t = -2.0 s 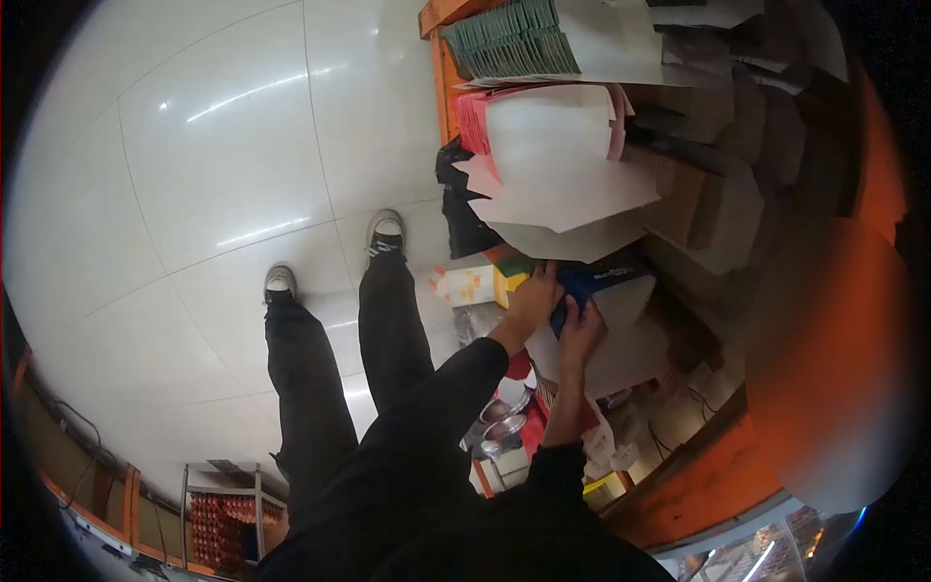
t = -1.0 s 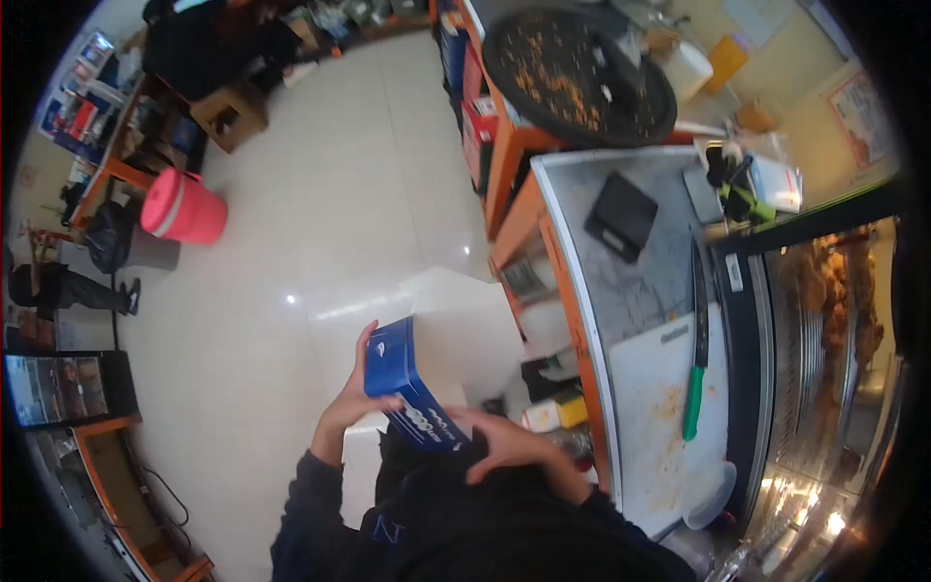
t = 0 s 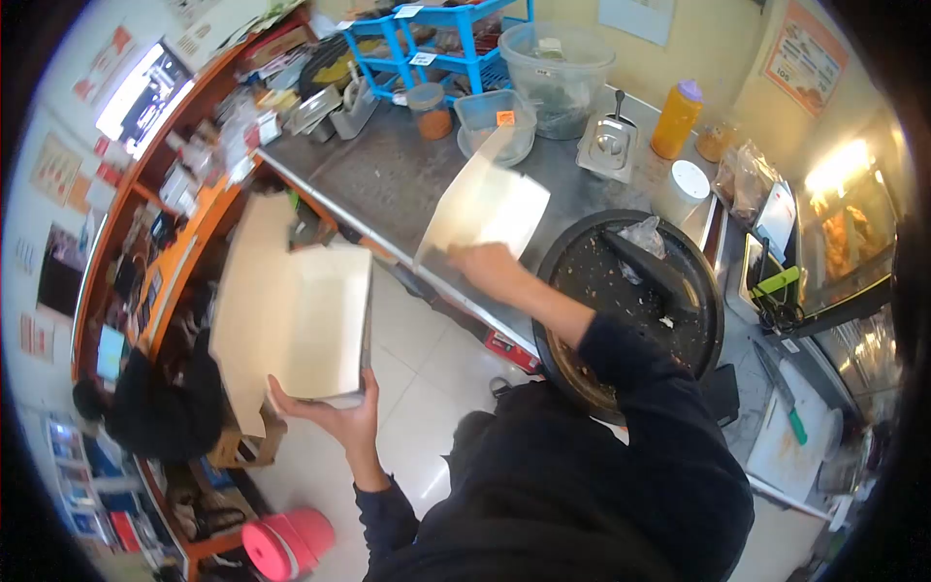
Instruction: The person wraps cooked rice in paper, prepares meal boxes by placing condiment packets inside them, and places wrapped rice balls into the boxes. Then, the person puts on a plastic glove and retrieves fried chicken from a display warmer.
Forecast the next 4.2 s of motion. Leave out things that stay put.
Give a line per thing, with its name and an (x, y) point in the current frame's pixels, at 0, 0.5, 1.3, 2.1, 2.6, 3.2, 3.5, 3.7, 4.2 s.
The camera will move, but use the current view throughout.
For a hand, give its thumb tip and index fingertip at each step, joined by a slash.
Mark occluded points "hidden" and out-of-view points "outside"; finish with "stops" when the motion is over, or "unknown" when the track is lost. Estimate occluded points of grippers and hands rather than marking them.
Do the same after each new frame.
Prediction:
blue and orange paper meal box: (308, 320) (379, 174) (342, 111) (390, 184) (371, 159) (369, 159) (379, 168) (371, 171) (375, 177)
blue and orange paper meal box: (489, 212) (454, 200) (454, 200) (467, 205) (457, 205) stops
clear packet of green condiment: hidden hidden (409, 29) (430, 230) (387, 177) hidden hidden hidden hidden
left hand: (365, 368)/(275, 372) (400, 242)/(352, 220) (418, 97)/(398, 65) (394, 214)/(389, 194) (364, 170)/(357, 142) (353, 146)/(348, 124) (355, 167)/(350, 144) (322, 186)/(316, 166) (236, 269)/(231, 258)
right hand: (459, 269)/(461, 265) (486, 91)/(491, 97) (469, 50)/(477, 50) (454, 233)/(456, 229) (430, 4)/(434, 2) outside outside outside outside

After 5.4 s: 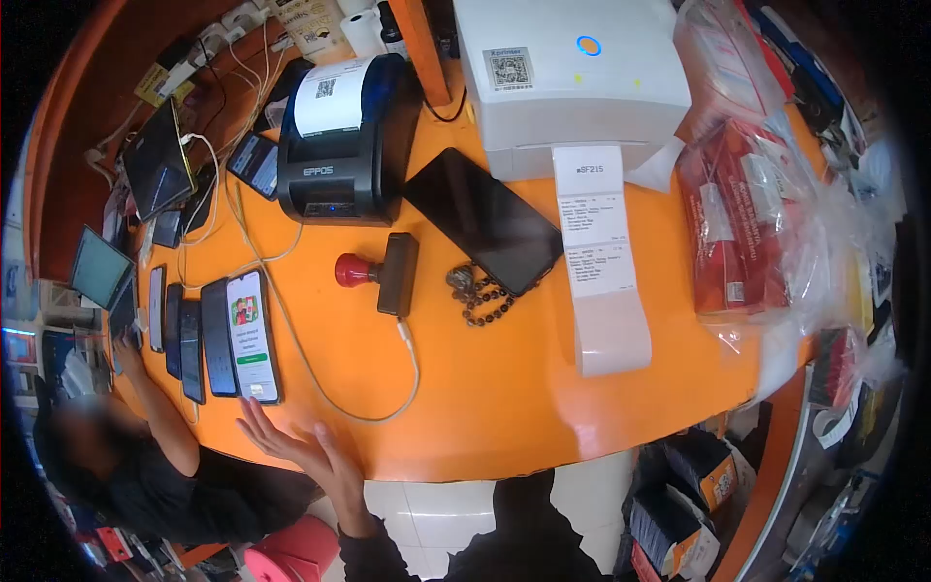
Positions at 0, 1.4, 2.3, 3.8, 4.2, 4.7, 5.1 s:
left hand: (314, 417)/(252, 404) (317, 413)/(276, 393) unknown

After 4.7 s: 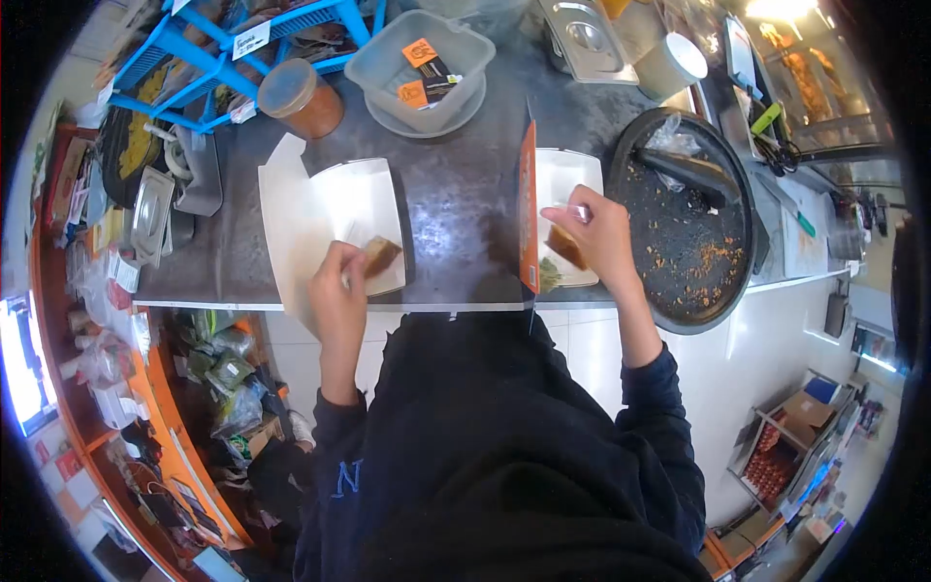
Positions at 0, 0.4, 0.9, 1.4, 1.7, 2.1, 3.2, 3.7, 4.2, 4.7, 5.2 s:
blue and orange paper meal box: (346, 230) (346, 230) (351, 236) (331, 228) (425, 287) hidden hidden hidden hidden hidden hidden
blue and orange paper meal box: (561, 215) (561, 215) (557, 209) (524, 190) (537, 190) stops
brown sauce packet: (378, 256) (384, 277) (381, 285) hidden hidden hidden hidden hidden hidden hidden hidden
brown sauce packet: (567, 246) (553, 260) (545, 254) (533, 245) (526, 240) stops
steel pot lid: hidden hidden hidden hidden (864, 246) (864, 246) (859, 231) (845, 251) (824, 247) (834, 248) (836, 240)
left hand: (360, 255)/(355, 258) (369, 276)/(361, 274) (372, 293)/(370, 269) (385, 303)/(391, 283) (462, 326)/(444, 324) (839, 329)/(858, 325) (873, 253)/(881, 244) (851, 263)/(853, 249) (829, 252)/(828, 248) (835, 253)/(835, 249) (833, 243)/(835, 235)
right hand: (548, 213)/(578, 221) (544, 294)/(553, 275) (545, 277)/(544, 269) (510, 258)/(500, 236) (667, 367)/(679, 356) (789, 373)/(788, 372) (863, 236)/(863, 230) (857, 260)/(857, 255) (856, 252)/(859, 238) (856, 250)/(859, 235) (869, 243)/(866, 237)

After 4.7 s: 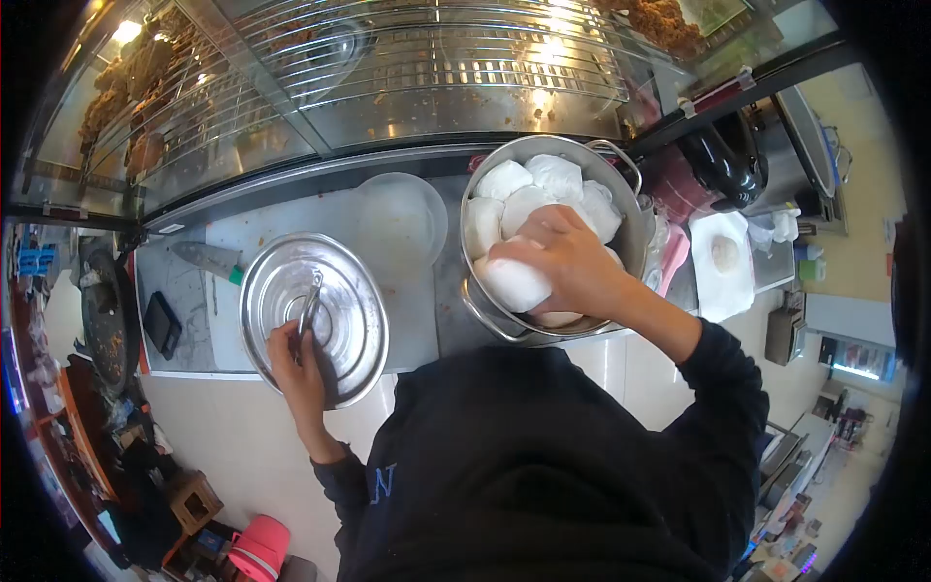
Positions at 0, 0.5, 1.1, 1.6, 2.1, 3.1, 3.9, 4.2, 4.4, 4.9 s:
steel pot lid: (314, 319) (331, 298) (331, 360) (354, 285) (567, 235) (544, 235) stops
paper-wrapped rice ball: (515, 281) (600, 291) (643, 306) (679, 318) (691, 368) (171, 434) (77, 315) (84, 320) (77, 327) hidden
paper-wrapped rice ball: (529, 265) (529, 265) (525, 255) (650, 251) (704, 340) (191, 496) (58, 384) (71, 325) (79, 329) hidden
left hand: (305, 334)/(299, 324) (331, 306)/(317, 287) (335, 347)/(325, 344) (363, 303)/(353, 283) (597, 257)/(599, 230) (175, 504)/(175, 488) (54, 386)/(54, 384) (65, 326)/(66, 323) (79, 334)/(74, 323) (78, 357)/(73, 335)
right hand: (534, 299)/(500, 250) (579, 267)/(590, 242) (520, 288)/(535, 266) (676, 293)/(668, 241) (682, 309)/(690, 310) (157, 421)/(159, 423) (75, 323)/(78, 303) (85, 323)/(82, 308) (82, 344)/(73, 316) (84, 336)/(76, 328)

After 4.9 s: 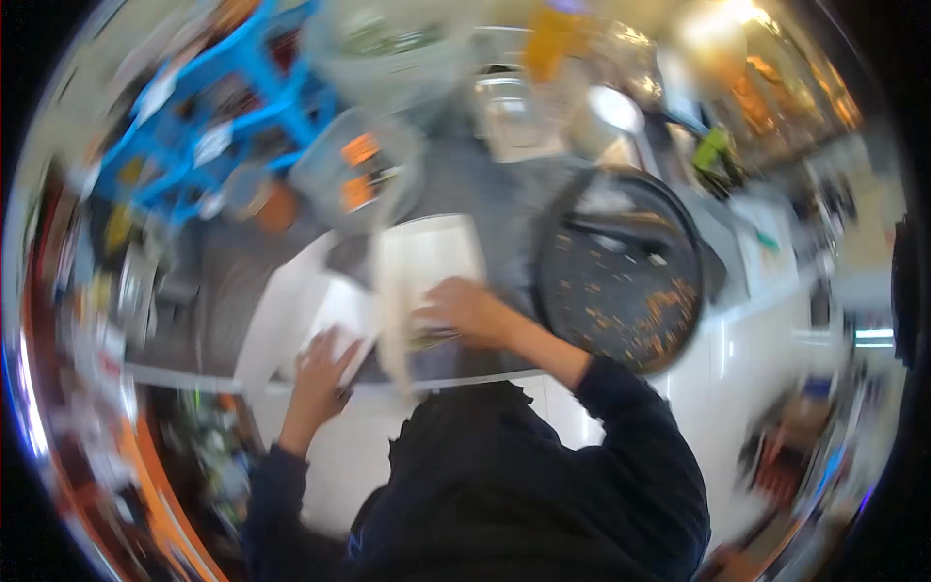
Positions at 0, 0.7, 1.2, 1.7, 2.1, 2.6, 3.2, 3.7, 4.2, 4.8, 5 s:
blue and orange paper meal box: (320, 320) (312, 374) (312, 374) hidden hidden hidden hidden hidden hidden hidden hidden
blue and orange paper meal box: (425, 279) (452, 299) stops
clear plastic glove: (607, 199) (607, 199) (709, 170) (822, 244) (828, 250) (828, 251) (830, 254) (822, 262) (852, 247) (852, 211) (849, 210)
left hand: (351, 395)/(358, 341) (639, 265)/(639, 232) (711, 162)/(706, 163) (821, 278)/(829, 272) (831, 278)/(836, 275) (828, 272)/(833, 270) (823, 274)/(827, 273) (819, 282)/(822, 278) (843, 274)/(847, 271) (850, 251)/(853, 243) (844, 245)/(847, 236)
right hand: (454, 331)/(419, 316) (709, 384)/(706, 387) (779, 340)/(777, 342) (814, 273)/(822, 259) (828, 262)/(825, 249) (824, 260)/(822, 246) (841, 266)/(825, 238) (822, 256)/(821, 254) (863, 249)/(853, 229) (857, 196)/(854, 194) (853, 192)/(850, 190)

